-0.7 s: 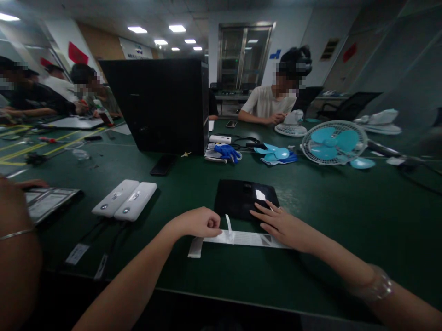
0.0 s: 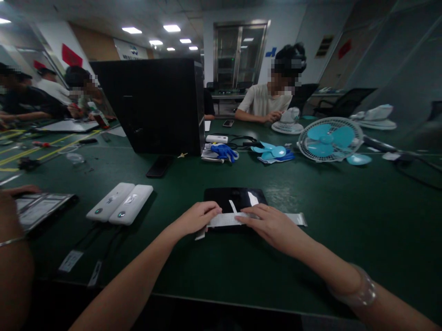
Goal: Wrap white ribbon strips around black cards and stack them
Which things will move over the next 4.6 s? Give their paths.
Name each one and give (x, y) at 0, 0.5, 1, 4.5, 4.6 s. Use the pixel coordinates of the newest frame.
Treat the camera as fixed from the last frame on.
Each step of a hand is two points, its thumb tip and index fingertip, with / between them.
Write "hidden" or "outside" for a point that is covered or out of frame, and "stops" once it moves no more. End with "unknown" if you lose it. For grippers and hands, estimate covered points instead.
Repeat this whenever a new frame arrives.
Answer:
white ribbon strip: (243, 219) (248, 219) (249, 220) (342, 192) (319, 193)
glossy black card panel: (235, 208) (238, 207) (237, 207) (421, 213) (421, 213)
left hand: (220, 211)/(220, 217) (219, 214)/(214, 214) (218, 208)/(209, 208) (211, 199)/(212, 197) (211, 197)/(214, 196)
right hand: (254, 225)/(236, 218) (251, 224)/(236, 218) (248, 234)/(237, 214) (331, 194)/(325, 188) (323, 197)/(316, 189)

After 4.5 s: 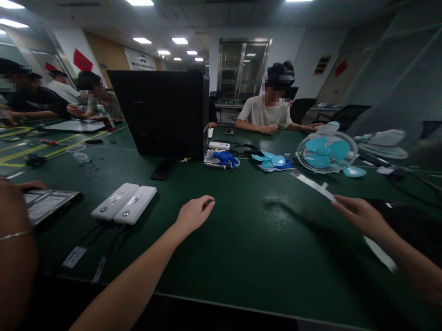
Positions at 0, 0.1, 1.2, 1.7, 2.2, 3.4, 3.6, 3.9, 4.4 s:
white ribbon strip: (337, 201) (315, 201) (237, 193) (228, 191) (226, 188) (253, 236) stops
glossy black card panel: (411, 225) (411, 225) (411, 225) (350, 217) (308, 211) (241, 228) stops
left hand: (214, 203)/(214, 201) (214, 200)/(216, 200) (214, 199)/(217, 198) (213, 197)/(216, 192) (209, 195)/(213, 190) (225, 224)/(222, 228) (227, 227)/(221, 228) (234, 235)/(229, 236) (215, 204)/(215, 202)
right hand: (327, 203)/(322, 197) (319, 205)/(313, 198) unknown

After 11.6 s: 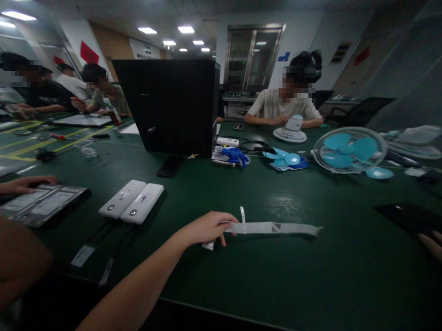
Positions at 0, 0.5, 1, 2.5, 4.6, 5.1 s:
white ribbon strip: (267, 227) (272, 257) (269, 254) (267, 232) (437, 240) (387, 238)
glossy black card panel: hidden (282, 197) (256, 214) (257, 218) outside outside
left hand: (232, 226)/(240, 226) (236, 241)/(235, 241) (238, 237)/(235, 239) (231, 224)/(229, 221) (228, 210)/(223, 215) (228, 211)/(223, 217)

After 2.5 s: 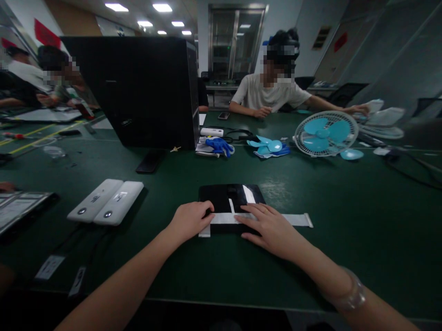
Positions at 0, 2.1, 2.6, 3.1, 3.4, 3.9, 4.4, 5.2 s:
white ribbon strip: (249, 219) (396, 210) (356, 212) (303, 216) (263, 218) (265, 238) (265, 243) (260, 266)
glossy black card panel: (232, 208) (412, 208) (419, 216) (419, 216) (419, 216) (419, 216) (401, 206) (230, 208)
left hand: (213, 215)/(212, 212) (209, 201)/(205, 207) (209, 202)/(206, 208) (208, 197)/(208, 189) (213, 204)/(216, 193) (217, 222)/(221, 221) (216, 229)/(216, 231) (212, 245)/(207, 244)
right hand: (244, 234)/(235, 217) (390, 206)/(410, 205) unknown

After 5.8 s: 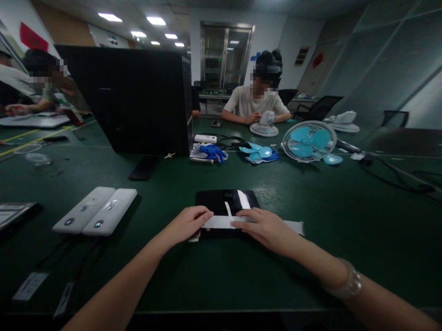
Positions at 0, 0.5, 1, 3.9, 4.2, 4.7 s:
white ribbon strip: (240, 222) (243, 221) (243, 222) (362, 202) (250, 218) (236, 204)
glossy black card panel: (227, 211) (228, 211) (229, 212) (396, 210) stops
left hand: (212, 215)/(212, 222) (212, 224)/(208, 222) (211, 215)/(207, 216) (202, 203)/(203, 208) (206, 206)/(212, 207) (207, 210)/(211, 209)
right hand: (247, 230)/(231, 223) (242, 231)/(230, 222) (238, 237)/(225, 215) (361, 197)/(359, 197) (270, 227)/(254, 213) (322, 201)/(319, 188)

